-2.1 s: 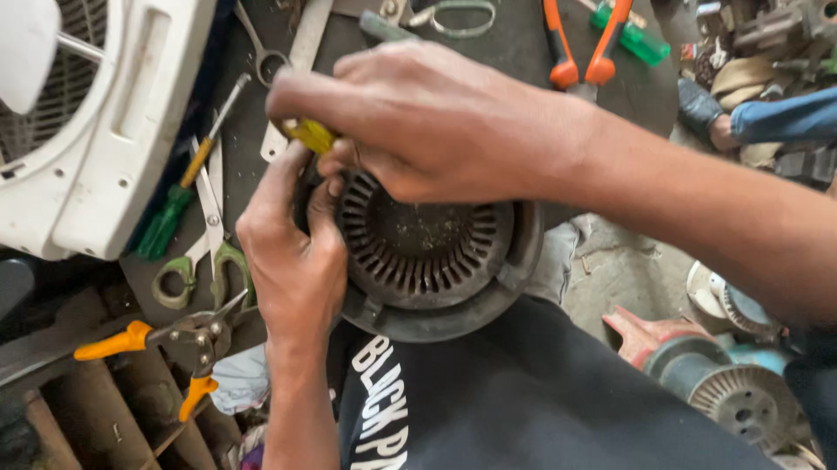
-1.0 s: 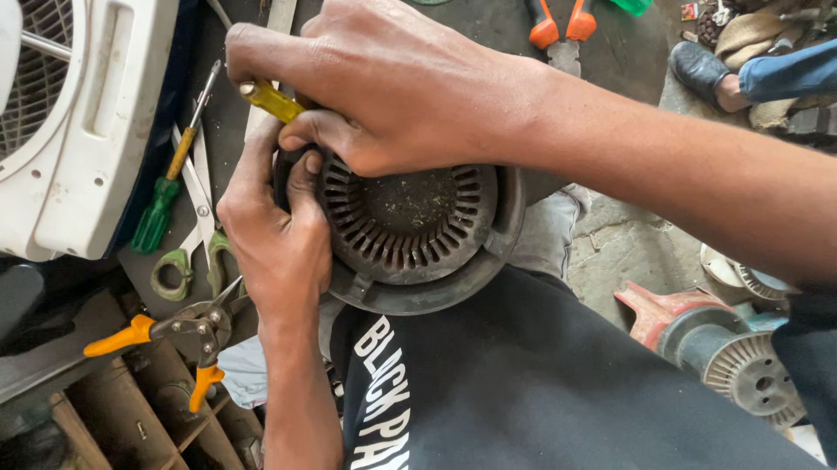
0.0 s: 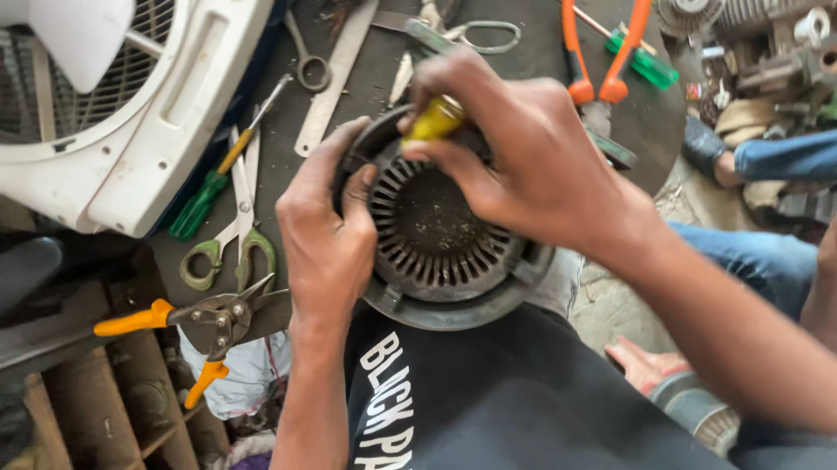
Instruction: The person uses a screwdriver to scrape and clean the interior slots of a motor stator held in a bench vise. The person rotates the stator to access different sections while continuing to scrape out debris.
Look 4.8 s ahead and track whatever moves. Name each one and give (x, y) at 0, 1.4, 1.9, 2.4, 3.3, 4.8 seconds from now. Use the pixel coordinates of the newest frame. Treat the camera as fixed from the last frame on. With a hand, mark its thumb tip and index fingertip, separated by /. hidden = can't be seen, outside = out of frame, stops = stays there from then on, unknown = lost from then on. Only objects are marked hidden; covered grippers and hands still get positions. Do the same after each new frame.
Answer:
yellow-handled screwdriver: (425, 128) (420, 201) (432, 212) (443, 222) (413, 191) (417, 192)
motor stator in teal housing: (439, 215) (418, 221) (409, 228) (414, 231) (405, 227) (443, 199)
left hand: (367, 166)/(356, 121) (355, 173)/(343, 121) (350, 175)/(335, 123) (355, 177)/(342, 125) (346, 174)/(335, 125) (367, 182)/(361, 127)
right hand: (423, 153)/(428, 99) (408, 208)/(431, 185) (406, 220)/(390, 196) (436, 231)/(424, 191) (433, 233)/(420, 190) (433, 244)/(433, 200)

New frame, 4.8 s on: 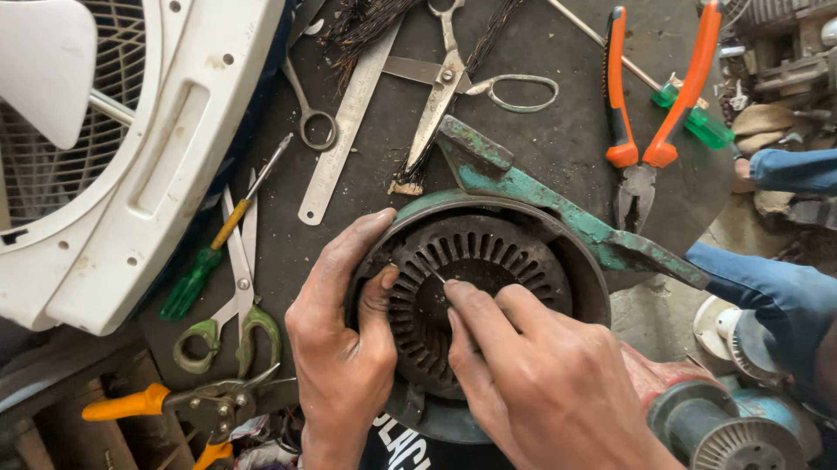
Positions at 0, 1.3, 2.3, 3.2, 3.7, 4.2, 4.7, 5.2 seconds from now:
yellow-handled screwdriver: (443, 282) (444, 285) (443, 284) (469, 294) (485, 300) (464, 302) (506, 320) (473, 309)
right hand: (464, 345)/(464, 296) (456, 340)/(454, 296) (469, 339)/(463, 294) (445, 337)/(448, 280) (457, 291)/(455, 274) (447, 342)/(442, 277) (468, 300)/(460, 284) (461, 351)/(449, 281)

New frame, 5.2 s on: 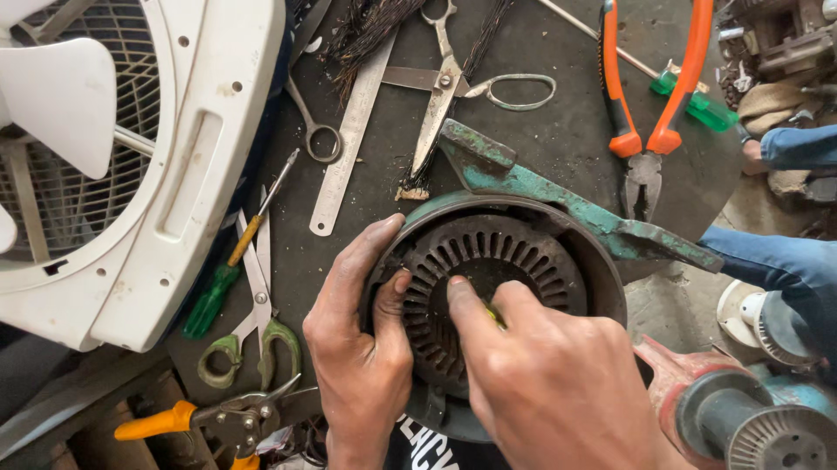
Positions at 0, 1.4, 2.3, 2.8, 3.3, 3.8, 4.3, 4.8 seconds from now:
yellow-handled screwdriver: (490, 312) hidden (494, 304) (449, 279) (508, 308) (502, 309) (497, 311) (459, 283)
right hand: (481, 354)/(464, 285) (494, 344)/(464, 286) (473, 300)/(469, 274) (476, 340)/(465, 288) (463, 296)/(448, 276) (472, 342)/(459, 283) (458, 307)/(441, 288) (482, 340)/(467, 281)

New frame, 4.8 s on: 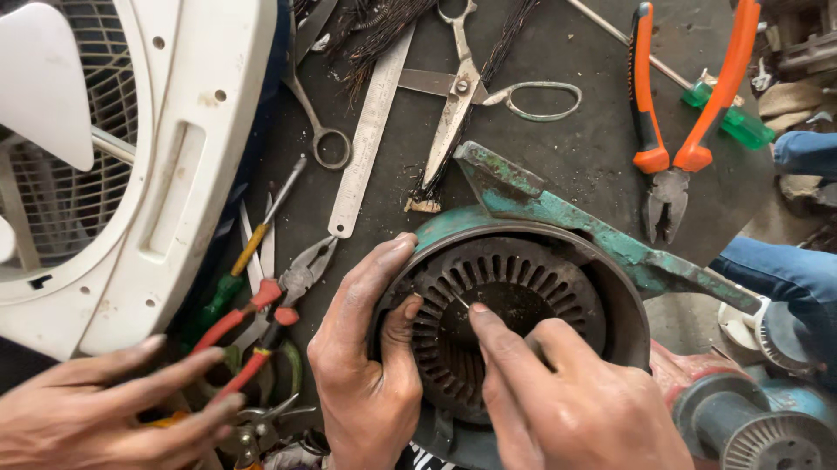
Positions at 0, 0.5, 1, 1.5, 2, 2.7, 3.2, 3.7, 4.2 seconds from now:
yellow-handled screwdriver: (468, 308) (466, 306) (465, 304) (463, 306) (461, 308) (497, 340) (518, 368) (632, 385) (697, 395)
right hand: (491, 371)/(477, 307) (472, 353)/(467, 309) (484, 359)/(474, 305) (491, 371)/(472, 321) (486, 365)/(475, 313) (483, 344)/(480, 307) (500, 384)/(485, 323) (493, 372)/(476, 321) (678, 397)/(655, 385)

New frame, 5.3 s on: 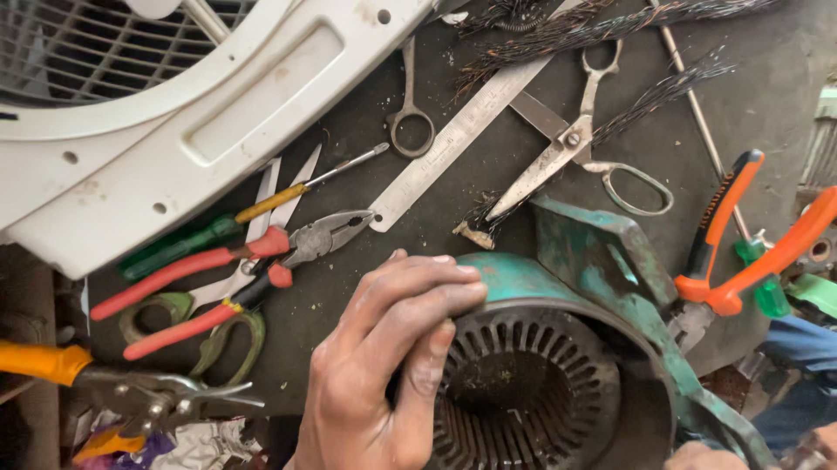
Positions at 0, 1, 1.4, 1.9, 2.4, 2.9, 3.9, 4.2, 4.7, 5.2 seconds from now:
yellow-handled screwdriver: hidden (520, 453) (532, 428) (490, 421) (523, 435) (519, 432) outside (570, 453) (577, 435) (534, 419)
motor stator in teal housing: (517, 389) (474, 447) (475, 453) (478, 467) (477, 449) (481, 440) (480, 441) (469, 428) (464, 427) (461, 421)
left hand: (445, 317)/(471, 284) (447, 330)/(459, 291) (443, 339)/(459, 305) (439, 339)/(452, 309) (443, 330)/(455, 301) (454, 326)/(466, 294) (451, 327)/(464, 295) (452, 324)/(458, 298) stops
right hand: (620, 397)/(628, 376) (495, 438)/(523, 415) (511, 417)/(547, 413) (498, 434)/(484, 409) (503, 420)/(535, 409) (487, 403)/(520, 397) (519, 405)/(549, 393) (541, 414)/(573, 410) (542, 392)/(569, 399) (505, 382)/(533, 395)

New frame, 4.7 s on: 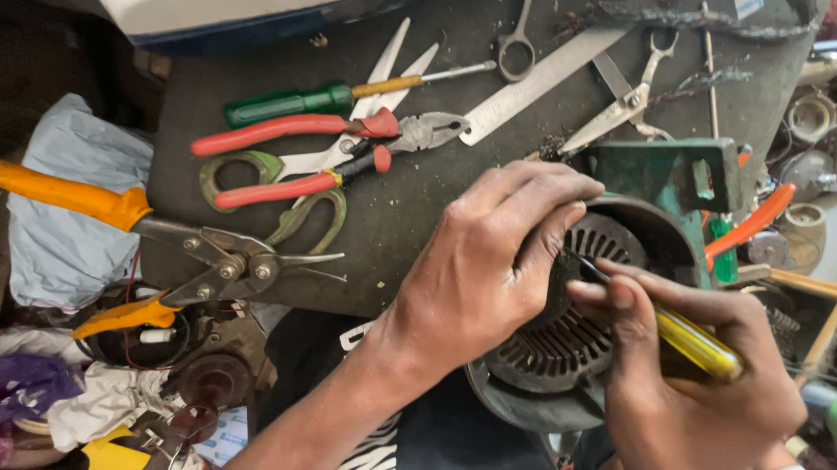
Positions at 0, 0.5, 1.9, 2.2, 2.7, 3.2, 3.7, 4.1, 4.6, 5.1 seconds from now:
yellow-handled screwdriver: (651, 315) (602, 315) (566, 295) (592, 324) (593, 328) (563, 305) (613, 327) (643, 311) (649, 320) (600, 310)
motor stator in teal housing: (573, 303) (573, 296) (577, 306) (572, 313) (575, 308) (570, 323) (565, 324) (568, 323) (563, 318) (559, 299)
right hand: (623, 285)/(643, 290) (572, 291)/(605, 294) (563, 347)/(555, 320) (567, 327)/(604, 319) (562, 304)/(598, 307) (555, 365)/(547, 342) (588, 309)/(613, 309) (608, 282)/(626, 277) (618, 278)/(641, 288) (566, 268)/(590, 277)

